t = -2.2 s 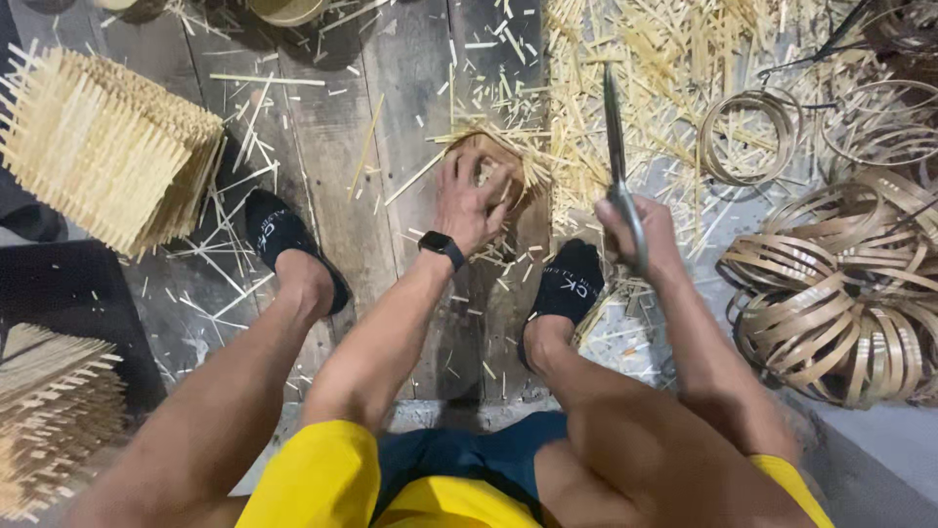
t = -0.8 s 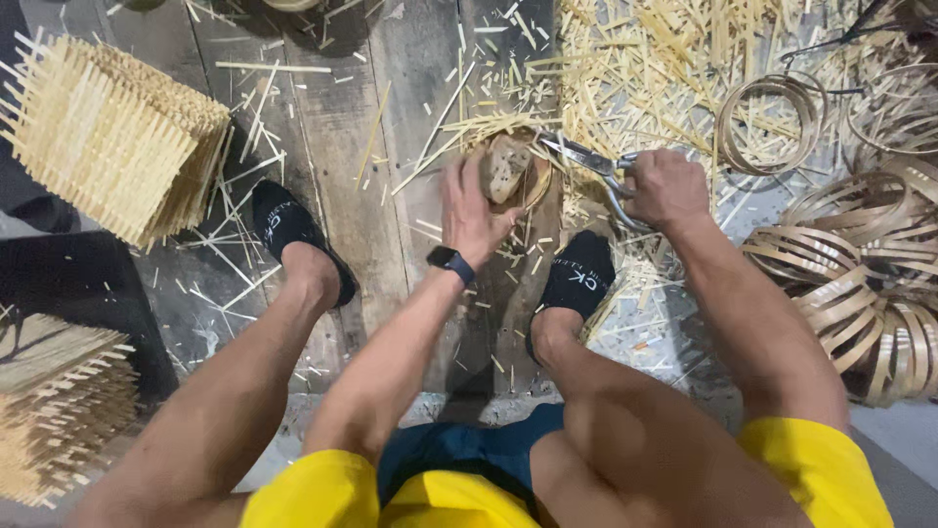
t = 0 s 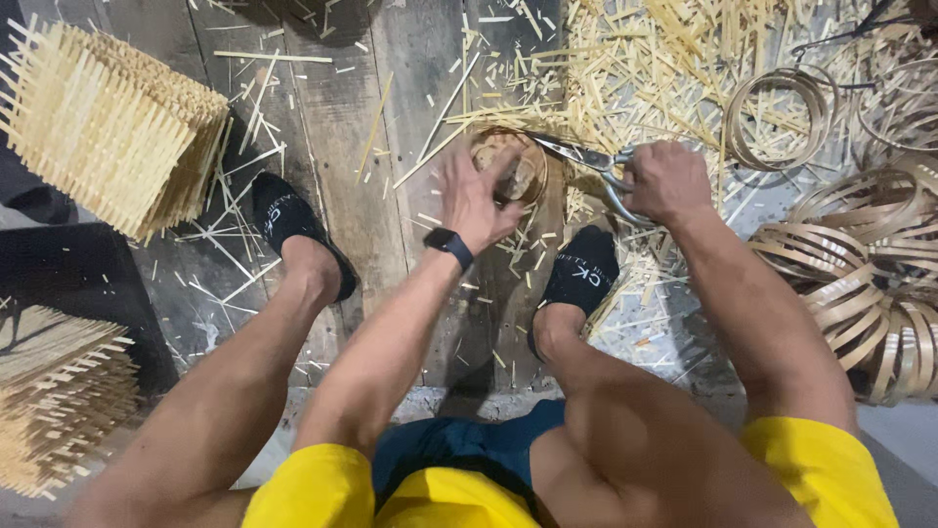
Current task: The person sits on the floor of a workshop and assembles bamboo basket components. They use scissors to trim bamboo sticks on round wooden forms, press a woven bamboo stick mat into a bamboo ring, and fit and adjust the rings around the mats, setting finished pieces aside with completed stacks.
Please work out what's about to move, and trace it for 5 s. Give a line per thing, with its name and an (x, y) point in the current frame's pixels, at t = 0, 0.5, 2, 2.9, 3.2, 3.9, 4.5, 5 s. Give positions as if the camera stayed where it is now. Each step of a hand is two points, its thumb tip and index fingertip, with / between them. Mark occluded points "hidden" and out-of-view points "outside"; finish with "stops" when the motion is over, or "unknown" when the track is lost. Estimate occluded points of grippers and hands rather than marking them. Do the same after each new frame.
large metal scissors: (598, 161) (587, 157) (573, 156) (657, 129) stops
round wooden form: (509, 167) (502, 168) (507, 179) (516, 213) (510, 209) (499, 189) (526, 180) (561, 211)
round woven bamboo tray: (509, 166) (499, 165) (502, 176) (520, 184) (512, 201) (497, 186) (516, 164) (349, 4)
left hand: (505, 205)/(517, 148) (523, 201)/(492, 141) (505, 207)/(529, 168) (506, 174)/(506, 155) (485, 168)/(488, 158) (472, 212)/(471, 189) (486, 140)/(489, 158) outside
right hand: (624, 182)/(642, 174) (602, 183)/(634, 153) (595, 185)/(623, 154) (552, 180)/(557, 174) (549, 189)/(549, 195) (539, 202)/(535, 213) (527, 194)/(527, 193) (566, 212)/(556, 218)

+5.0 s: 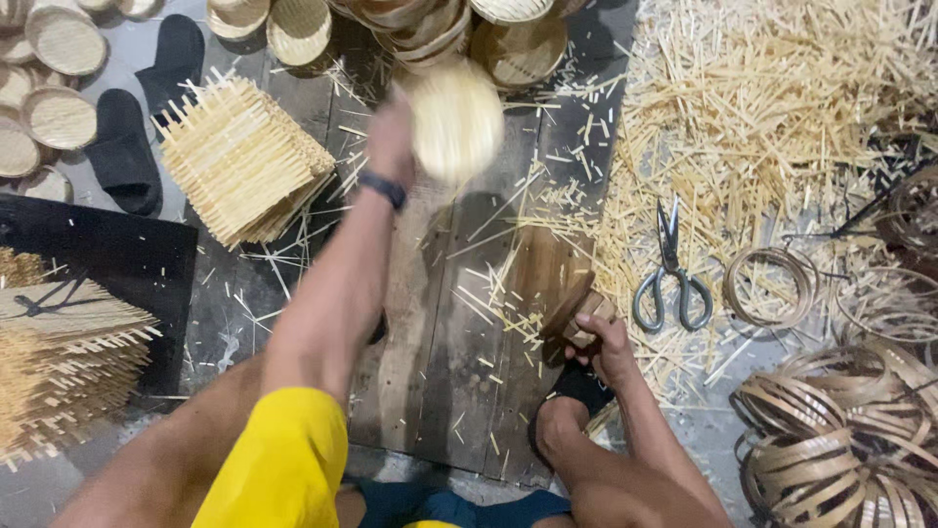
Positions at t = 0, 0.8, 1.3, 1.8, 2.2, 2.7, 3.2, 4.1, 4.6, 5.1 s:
round wooden form: (580, 315) (537, 283) (532, 278) (527, 278) hidden hidden hidden hidden hidden hidden
woven bamboo stick mat: (234, 161) (234, 161) (233, 156) (420, 158) (529, 270) stops
thin bamboo ring: hidden hidden hidden hidden hidden hidden (761, 291) (614, 378) (553, 339) (531, 288)
left hand: (399, 85)/(415, 95) (521, 264)/(515, 245) (286, 196)/(254, 155) (438, 217)/(444, 211) (506, 291)/(491, 265) (478, 270)/(468, 262) (433, 230)/(416, 215) (590, 261)/(605, 301) (516, 209)/(525, 263) (506, 212)/(495, 236)
right hand: (585, 317)/(574, 321) (564, 289)/(555, 290) (572, 298)/(563, 315) (600, 278)/(578, 280) (560, 290)/(567, 286) (591, 285)/(601, 277) (739, 303)/(747, 304) (597, 324)/(606, 308) (531, 275)/(543, 263) (597, 240)/(595, 275)

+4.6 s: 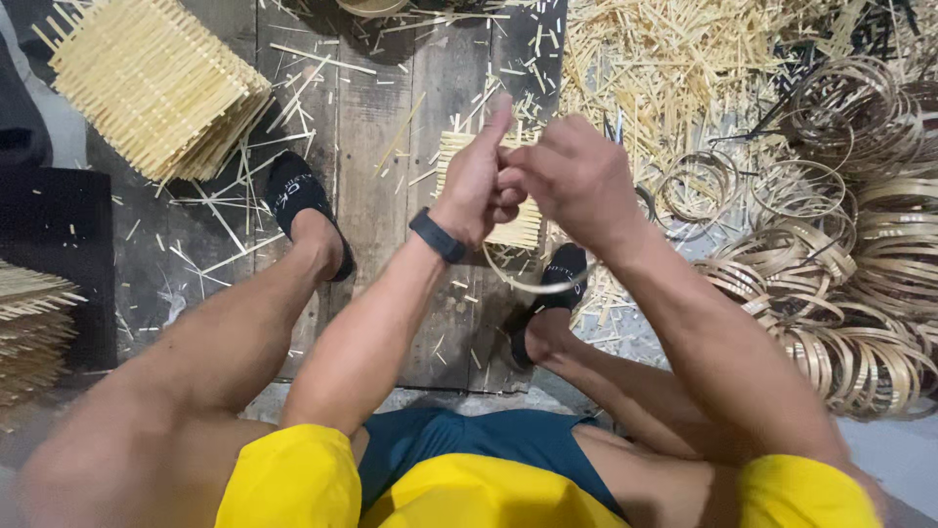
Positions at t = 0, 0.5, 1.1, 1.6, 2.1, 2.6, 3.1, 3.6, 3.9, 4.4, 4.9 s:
thin bamboo ring: (539, 227) (511, 185) (496, 181) (485, 199) (485, 197) (488, 197) (486, 204) stops
left hand: (492, 101)/(504, 159) (479, 109)/(471, 135) (451, 145)/(453, 149) (447, 190)/(440, 182) (446, 181)/(439, 177) (450, 187)/(444, 181) (450, 187)/(446, 179) (502, 165)/(500, 161) (502, 161)/(497, 162) (498, 160)/(497, 166) (490, 150)/(469, 134)
right hand: (516, 164)/(527, 150) (572, 127)/(572, 164) (544, 172)/(545, 173) (525, 196)/(532, 190) (524, 194)/(530, 191) (524, 194)/(530, 192) (525, 193)/(529, 197) (477, 235)/(473, 256) (482, 234)/(477, 251) (520, 188)/(524, 200) (505, 140)/(499, 148)

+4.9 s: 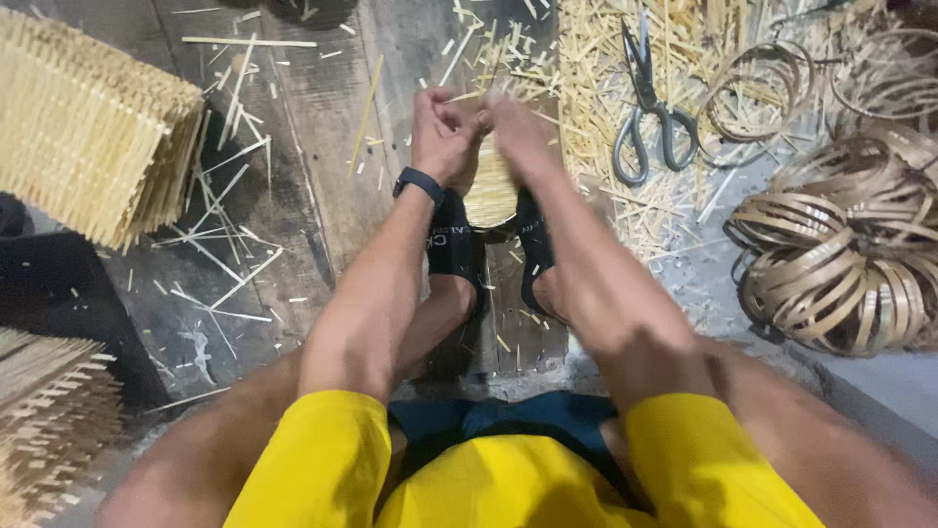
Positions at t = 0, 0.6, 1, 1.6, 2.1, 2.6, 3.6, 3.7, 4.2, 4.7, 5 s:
large metal scissors: (648, 107) (648, 107) (648, 107) (648, 107) (642, 104) (645, 146) (578, 205) (576, 196) (580, 160) (584, 146) (588, 149)
round wooden form: hidden hidden hidden (488, 152) (491, 155) (506, 154) (505, 157) (506, 157) (508, 159) stops
woven bamboo stick mat: (491, 176) (476, 179) (477, 179) (486, 149) (497, 156) (508, 150) (507, 150) (509, 150) (510, 153) stops
thin bamboo ring: (491, 176) (476, 178) (477, 178) (485, 147) (493, 155) (505, 150) (505, 151) (506, 152) stops
left hand: (478, 107)/(450, 90) (439, 136)/(439, 144) (435, 144)/(437, 164) (472, 130)/(446, 86) (487, 199)/(478, 170) (512, 172)/(488, 116) (520, 192)/(510, 133) (518, 192)/(511, 134) (530, 186)/(514, 138) (527, 185)/(511, 153) (535, 182)/(501, 143)
right hand: (494, 93)/(490, 100) (444, 121)/(473, 129) (440, 129)/(466, 135) (681, 33)/(698, 14) (636, 162)/(662, 142) (622, 186)/(634, 175) (567, 218)/(580, 235) (565, 224)/(583, 244) (602, 186)/(628, 171) (612, 161)/(626, 145) (609, 170)/(628, 157)

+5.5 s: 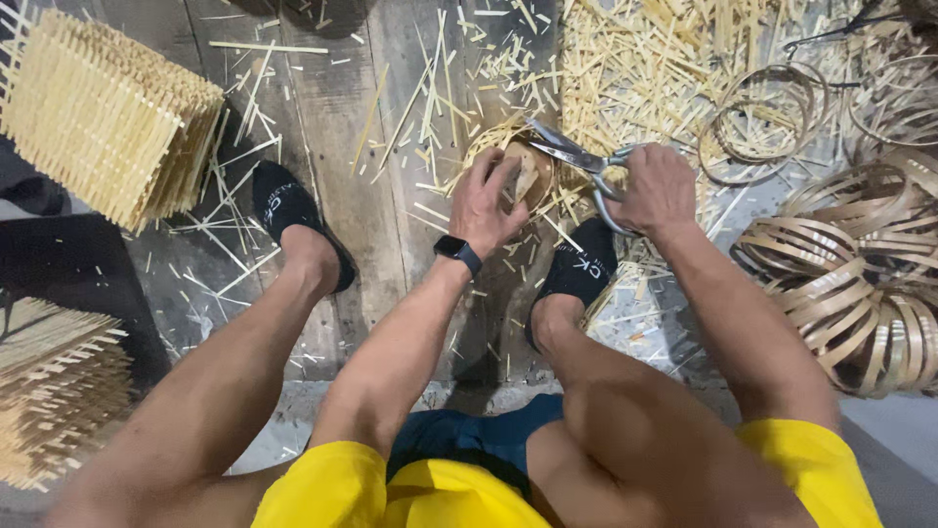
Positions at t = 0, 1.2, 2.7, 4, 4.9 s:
large metal scissors: (591, 164) (587, 163) (573, 158) (650, 128) (650, 128)
round wooden form: (517, 173) (507, 177) (507, 177) (516, 219) (502, 198)
woven bamboo stick mat: (511, 166) (507, 173) (504, 174) (518, 194) (502, 200)
thin bamboo ring: (511, 167) (507, 173) (504, 174) (518, 191) (502, 200)
left hand: (521, 203)/(511, 157) (524, 205)/(507, 157) (504, 202)/(506, 148) (500, 183)/(504, 161) (474, 219)/(482, 210)
right hand: (598, 194)/(637, 169) (611, 179)/(633, 168) (590, 181)/(624, 163) (539, 194)/(544, 173) (538, 210)/(540, 217)

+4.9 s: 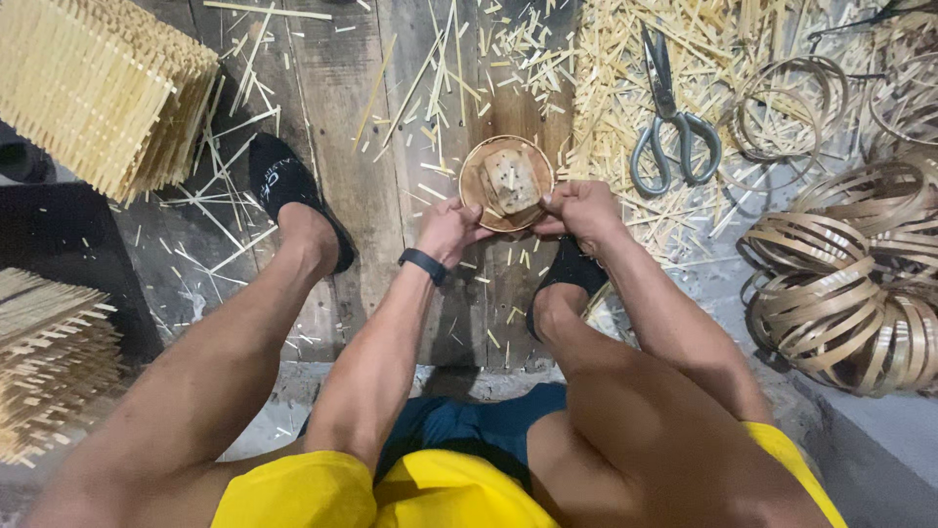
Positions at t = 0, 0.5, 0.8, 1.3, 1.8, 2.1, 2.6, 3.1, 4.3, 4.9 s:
round wooden form: (507, 182) (503, 196) (516, 216) (523, 195) (524, 177) (521, 167) (567, 171) (548, 178) (505, 163) hidden
woven bamboo stick mat: (507, 183) (500, 177) (514, 192) (511, 168) (521, 155) (517, 145) (473, 142) hidden hidden hidden
thin bamboo ring: (507, 183) (500, 177) (514, 189) (511, 165) (521, 155) (517, 145) (473, 142) hidden hidden hidden
woven bamboo stick mat: (85, 100) (85, 100) (85, 100) (85, 100) (85, 100) (85, 100) (85, 100) (85, 100) (72, 71) (486, 153)
left hand: (478, 203)/(486, 194) (465, 189)/(469, 165) (496, 190)/(509, 164) (507, 159)/(503, 147) (510, 126)/(509, 122) (502, 111)/(495, 132) (459, 86)/(455, 74) (479, 66)/(467, 79) (139, 130)/(123, 118) (469, 221)/(486, 200)
right hand: (544, 195)/(545, 203) (554, 189)/(558, 183) (533, 187)/(521, 170) (523, 189)/(546, 168) (506, 184)/(517, 178) (505, 182)/(517, 174) (572, 182)/(565, 183) (552, 188)/(550, 191) (542, 176)/(535, 177) (575, 158)/(562, 157)

